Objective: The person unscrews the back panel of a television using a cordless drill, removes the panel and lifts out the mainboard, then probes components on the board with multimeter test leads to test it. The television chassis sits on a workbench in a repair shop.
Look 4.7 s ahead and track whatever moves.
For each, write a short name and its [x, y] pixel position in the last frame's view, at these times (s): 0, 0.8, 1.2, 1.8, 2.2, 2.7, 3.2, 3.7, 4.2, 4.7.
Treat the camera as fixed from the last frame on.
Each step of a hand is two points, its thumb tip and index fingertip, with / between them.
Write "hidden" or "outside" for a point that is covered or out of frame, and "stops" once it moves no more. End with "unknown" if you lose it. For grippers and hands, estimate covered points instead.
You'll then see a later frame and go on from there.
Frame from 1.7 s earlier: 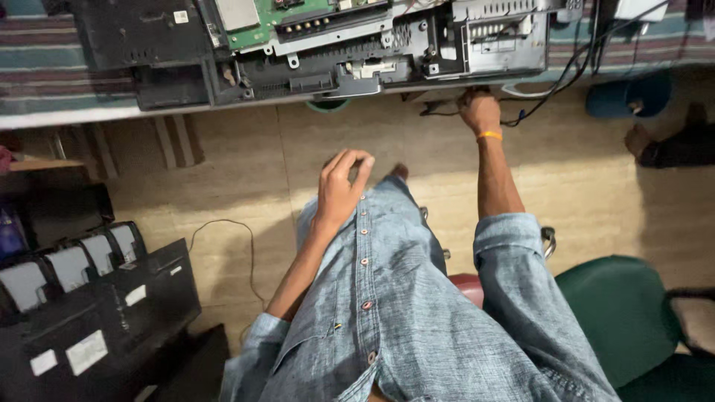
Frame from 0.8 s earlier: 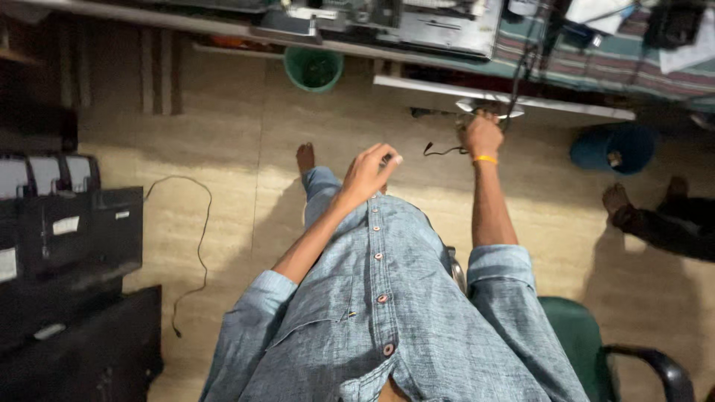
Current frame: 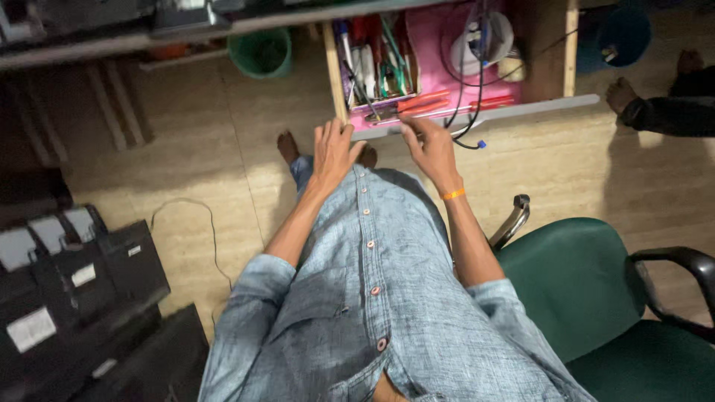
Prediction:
wooden drawer with pink lining: [456, 69] [456, 83] [456, 78] [457, 70] [443, 61] [435, 47] [432, 31] [436, 15] stops
left hand: [371, 138]/[360, 117] [383, 185]/[367, 157] [380, 184]/[365, 157] [366, 146]/[346, 114] [367, 110]/[325, 72] [356, 69]/[309, 34] [352, 34]/[315, 27] [331, 96]/[321, 118] [368, 74]/[362, 92] [493, 60]/[476, 66]
right hand: [401, 123]/[401, 113] [351, 48]/[363, 38] [356, 113]/[361, 107] [356, 120]/[354, 113] [372, 137]/[370, 128] [390, 152]/[391, 149] [408, 118]/[408, 117] [411, 83]/[411, 82] [460, 70]/[460, 67] outside

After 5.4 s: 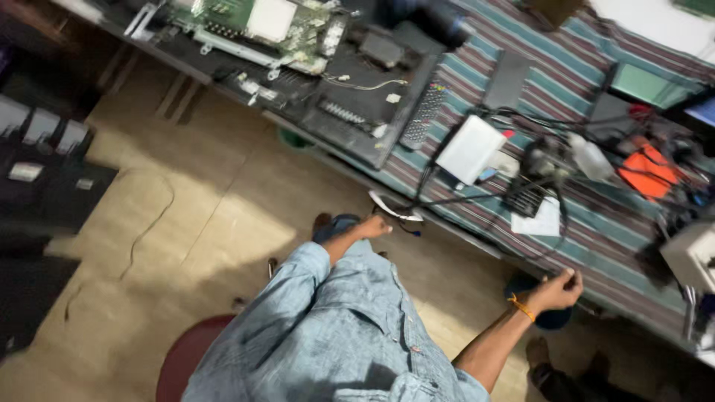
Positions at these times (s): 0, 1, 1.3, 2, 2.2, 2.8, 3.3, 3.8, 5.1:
left hand: [409, 230]/[398, 225] [299, 152]/[293, 151] [294, 147]/[293, 143] [302, 180]/[312, 179] [303, 179]/[312, 179] [312, 183]/[320, 183] [320, 193]/[327, 192] [328, 178]/[328, 179] [379, 203]/[373, 206]
right hand: [583, 260]/[588, 259] [441, 138]/[443, 132] [353, 131]/[355, 124] [364, 128]/[366, 122] [355, 128]/[357, 122] [355, 135]/[357, 129] [373, 155]/[375, 147] [486, 240]/[493, 235] [575, 304]/[573, 296]

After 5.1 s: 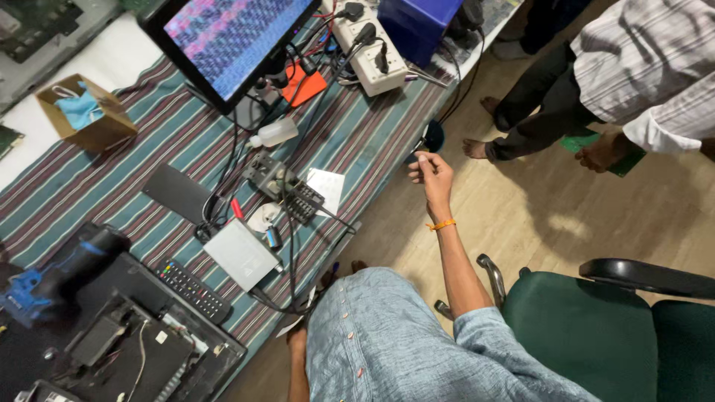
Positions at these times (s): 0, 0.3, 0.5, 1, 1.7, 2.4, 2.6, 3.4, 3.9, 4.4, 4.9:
left hand: [305, 304]/[307, 308] [304, 301]/[303, 304] [312, 303]/[313, 308] [325, 281]/[322, 283] [343, 268]/[345, 277] [344, 263]/[342, 269] [344, 265]/[342, 270] [343, 267]/[339, 270] [345, 264]/[342, 265] stops
right hand: [422, 156]/[416, 153] [405, 158]/[398, 155] [389, 166]/[384, 163] [376, 145]/[370, 143] [415, 108]/[407, 106] [409, 118]/[402, 116] [403, 121]/[396, 119] [403, 120]/[396, 119] [407, 120]/[400, 119] [405, 121]/[398, 120] [428, 99]/[421, 97]

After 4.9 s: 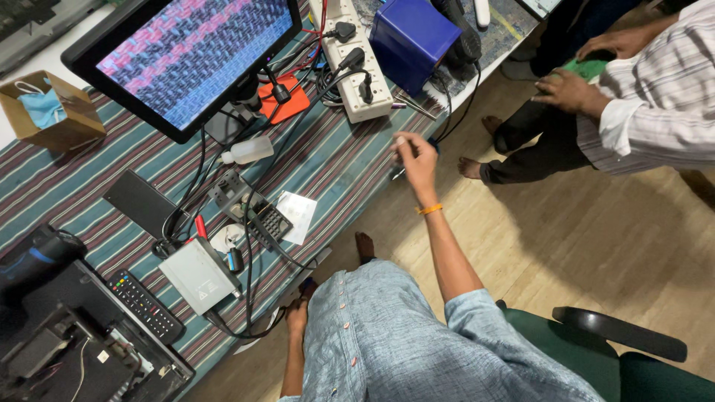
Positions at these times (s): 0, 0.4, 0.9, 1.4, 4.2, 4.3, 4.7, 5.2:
red multimeter: hidden hidden hidden hidden [690, 94] [656, 130] [522, 223] outside
left hand: [307, 286]/[304, 285] [312, 279]/[310, 279] [326, 267]/[323, 267] [339, 250]/[341, 253] [369, 255]/[365, 257] [368, 261]/[365, 262] [358, 347]/[349, 329] outside
right hand: [402, 138]/[396, 134] [466, 87]/[459, 84] [508, 56]/[500, 53] [532, 37]/[523, 33] [686, 69]/outside [654, 118]/[663, 81] [518, 248]/[509, 230] outside/[267, 401]

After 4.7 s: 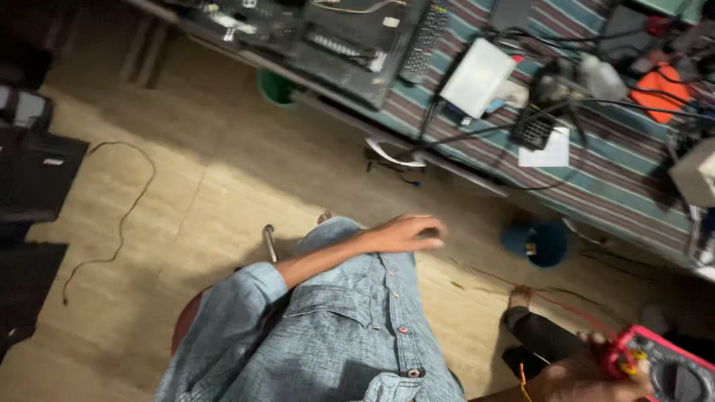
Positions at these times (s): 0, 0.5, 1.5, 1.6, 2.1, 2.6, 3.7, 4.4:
red multimeter: [665, 371] [449, 174] outside outside outside outside outside outside
left hand: [444, 247]/[448, 233] [390, 231]/[404, 164] outside outside outside outside outside outside
right hand: [631, 374]/[636, 360] [437, 207]/[448, 181] outside outside outside outside outside outside

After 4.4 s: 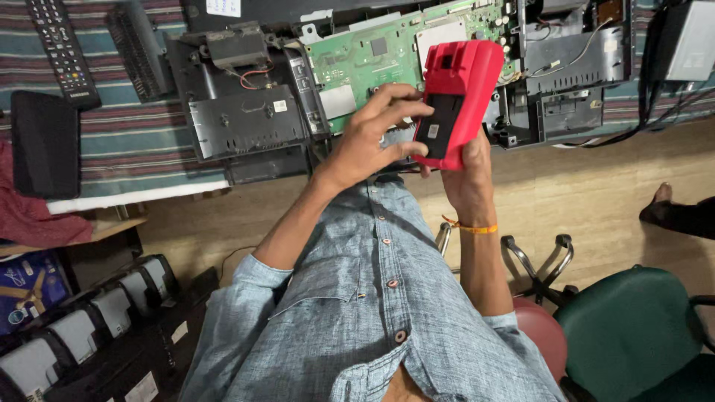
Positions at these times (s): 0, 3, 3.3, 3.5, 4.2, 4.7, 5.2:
red multimeter: [456, 103] outside outside stops
yellow probe with red lead: hidden [345, 154] [321, 134] [357, 107] [389, 168] [334, 144] [322, 137]
yellow probe with black lead: hidden [351, 146] [338, 133] [370, 128] [410, 159] [421, 141] [433, 95]
left hand: [423, 152]/[426, 112] [372, 146]/[375, 143] [332, 112]/[360, 117] [345, 112]/[383, 79] [425, 163]/[417, 112] [364, 120]/[360, 105] [341, 116]/[332, 103]
right hand: [478, 142]/[449, 109] outside outside [390, 118]/[393, 79] [426, 147]/[426, 132] [411, 133]/[411, 121] [417, 81]/[420, 63]

